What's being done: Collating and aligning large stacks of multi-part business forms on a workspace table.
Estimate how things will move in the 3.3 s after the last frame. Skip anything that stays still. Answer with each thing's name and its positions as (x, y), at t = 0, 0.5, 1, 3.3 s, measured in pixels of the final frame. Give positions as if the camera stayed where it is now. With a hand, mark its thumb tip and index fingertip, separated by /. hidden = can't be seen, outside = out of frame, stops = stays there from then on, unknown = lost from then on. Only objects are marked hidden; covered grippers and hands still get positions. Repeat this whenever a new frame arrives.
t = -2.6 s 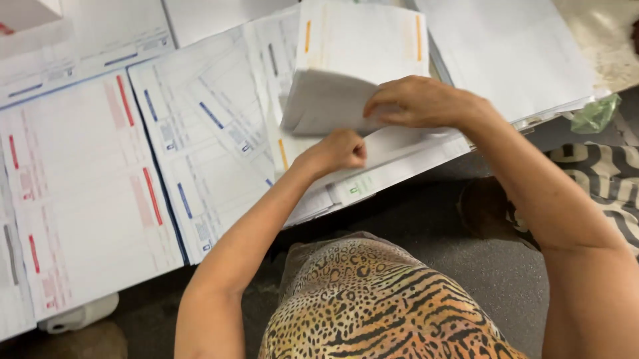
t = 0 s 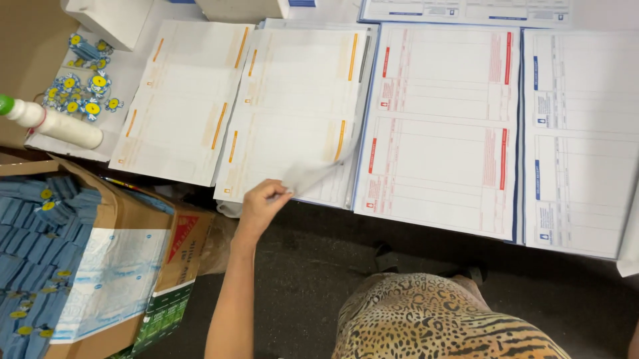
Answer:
form set with orange-marked top sheet: (295, 108) (287, 112) (374, 121) outside
left hand: (291, 197)/(288, 196) (260, 186)/(259, 188) (391, 205)/(416, 196) outside

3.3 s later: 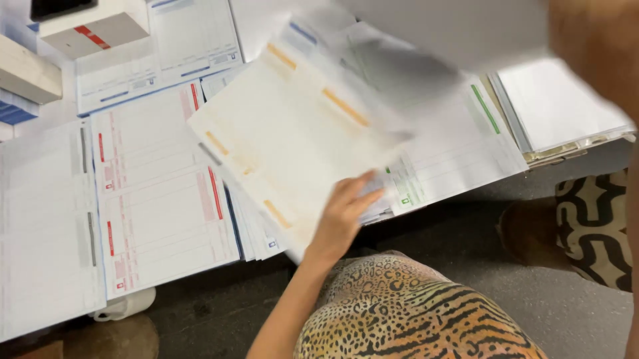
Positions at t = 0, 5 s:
collated bundle of multi-part forms: (459, 30) (403, 142)
left hand: (358, 204)/(375, 185) (223, 276)/(232, 261)
right hand: (545, 48)/(524, 40) (425, 162)/(425, 141)

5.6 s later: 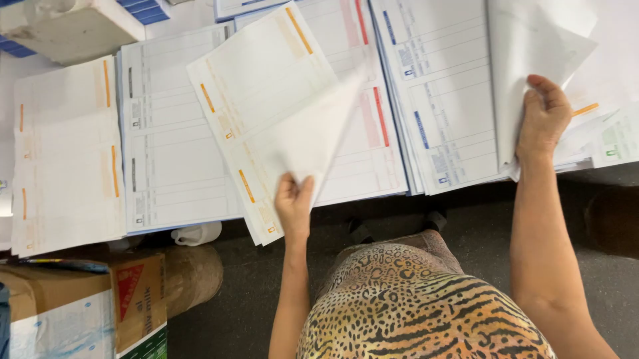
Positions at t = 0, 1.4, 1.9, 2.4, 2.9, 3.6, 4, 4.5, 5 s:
collated bundle of multi-part forms: (534, 70) outside (565, 96) outside (468, 45) outside (554, 10) (529, 27) (463, 24)
form set with orange-marked top sheet: (275, 120) (445, 89) (525, 29) hidden hidden hidden hidden hidden hidden
left hand: (321, 180)/(316, 176) (507, 170)/(545, 156) (547, 141)/(541, 140) outside (272, 50)/(262, 39) outside (361, 35)/(326, 9) (327, 68)/(303, 39) (328, 82)/(271, 29)
right hand: (529, 94)/(529, 80) outside (601, 87)/(579, 86) outside unknown

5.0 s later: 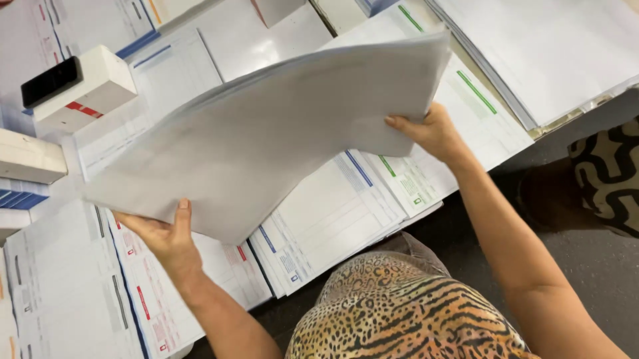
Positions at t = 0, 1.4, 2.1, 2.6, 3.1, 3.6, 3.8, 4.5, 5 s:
collated bundle of multi-part forms: (280, 130) (521, 47) (531, 42) (527, 37) (531, 33) outside outside (584, 76) outside
stack of white form sheets: (554, 52) (554, 52) (591, 32) (581, 29) (586, 16) outside outside outside outside
left hand: (186, 209)/(106, 197) (290, 208)/(283, 199) (288, 207)/(282, 199) (289, 204)/(283, 194) (361, 176)/(358, 163) (580, 48)/(576, 50) (542, 14)/(549, 13) (510, 78)/(493, 82) (470, 71)/(463, 69)
right hand: (390, 124)/(389, 113) (576, 105)/(604, 104) (593, 80)/(607, 74) (576, 79)/(615, 72) (568, 80)/(581, 78) outside outside outside outside

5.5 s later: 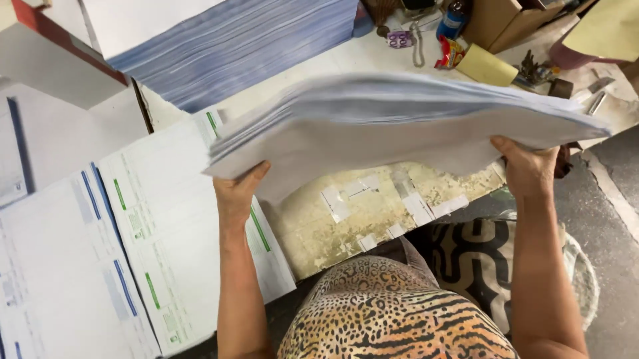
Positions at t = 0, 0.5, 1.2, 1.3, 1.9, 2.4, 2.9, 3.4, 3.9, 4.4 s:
collated bundle of multi-part forms: (389, 130) (405, 111) (375, 164) (381, 145) (390, 117) (383, 113) (422, 127) (394, 113) (391, 100) (402, 124)
stack of white form sheets: (389, 130) (405, 111) (375, 164) (381, 145) (390, 117) (383, 113) (422, 127) (394, 113) (391, 100) (402, 124)
left hand: (262, 162)/(254, 152) (290, 183)/(283, 178) (312, 175)/(292, 158) (336, 180)/(315, 153) (307, 174)/(310, 176) (282, 209)/(275, 206) (281, 216)/(282, 187) (288, 202)/(269, 195) (298, 197)/(268, 184) (328, 177)/(338, 155)
right hand: (493, 138)/(511, 107) (489, 95)/(483, 87) (444, 153)/(405, 139) (424, 141)/(403, 102) (445, 56)/(449, 63) (497, 48)/(498, 38) (507, 64)/(521, 21) (497, 41)/(495, 32) (476, 68)/(470, 50) (440, 93)/(440, 78)

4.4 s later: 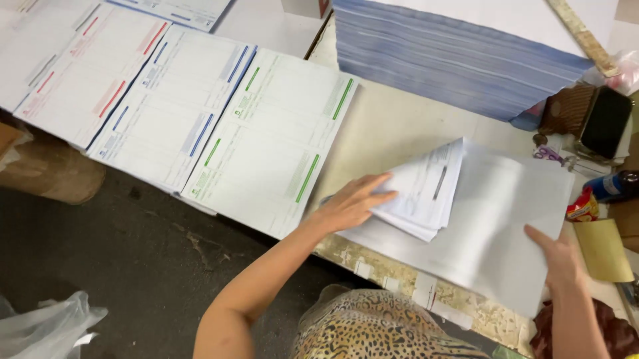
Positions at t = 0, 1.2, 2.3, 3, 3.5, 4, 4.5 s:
collated bundle of multi-part forms: (464, 219) (446, 211) (450, 217) (448, 239) (455, 247) (454, 216) (475, 206)
stack of white form sheets: (464, 219) (446, 211) (450, 217) (448, 239) (455, 247) (454, 216) (475, 206)
left hand: (372, 195)/(394, 189) (334, 177)/(326, 191) (326, 186)/(314, 143) (379, 194)/(381, 166) (369, 223)/(381, 194) (350, 184)/(343, 196) (316, 179)/(308, 186)
right hand: (521, 231)/(536, 222) (554, 280)/(540, 298) (545, 267)/(582, 242) (523, 261)/(527, 236) (509, 268)/(547, 238) (558, 257)/(557, 258) (625, 290)/(630, 283)

